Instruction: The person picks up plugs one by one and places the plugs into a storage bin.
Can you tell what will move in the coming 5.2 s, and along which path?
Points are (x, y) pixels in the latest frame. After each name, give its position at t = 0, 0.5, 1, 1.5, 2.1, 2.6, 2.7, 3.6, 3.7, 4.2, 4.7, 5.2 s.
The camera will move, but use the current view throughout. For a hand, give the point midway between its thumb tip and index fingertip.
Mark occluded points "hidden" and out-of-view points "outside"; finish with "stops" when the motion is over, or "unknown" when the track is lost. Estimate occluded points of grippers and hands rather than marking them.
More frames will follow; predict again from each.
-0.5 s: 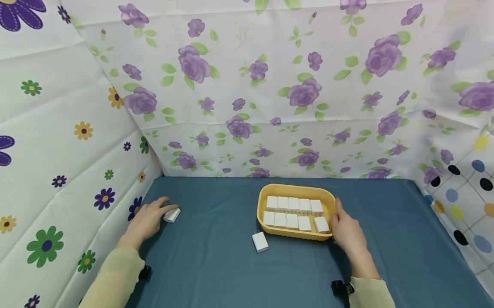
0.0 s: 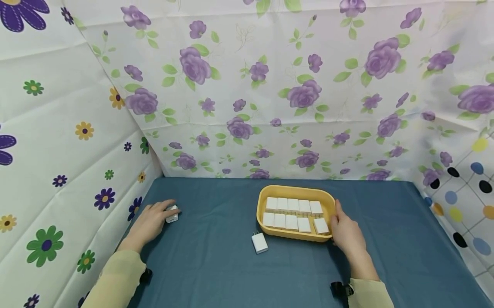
white charger plug: (172, 214) (175, 214) (184, 208) (223, 201) (262, 192) (273, 196) (273, 198) stops
left hand: (173, 212) (177, 212) (186, 207) (224, 198) (262, 190) (271, 193) (271, 193) (274, 198) (274, 198) (275, 193) (274, 195) (269, 240)

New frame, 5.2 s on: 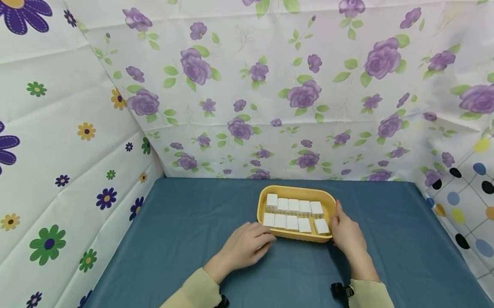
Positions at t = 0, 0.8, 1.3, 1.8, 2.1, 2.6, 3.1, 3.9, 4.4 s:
white charger plug: hidden hidden (262, 249) (261, 251) (260, 251) (262, 251) (279, 218) (283, 207) (285, 200)
left hand: (269, 240) (260, 246) (260, 246) (259, 247) (258, 247) (265, 248) (281, 213) (286, 197) (274, 189)

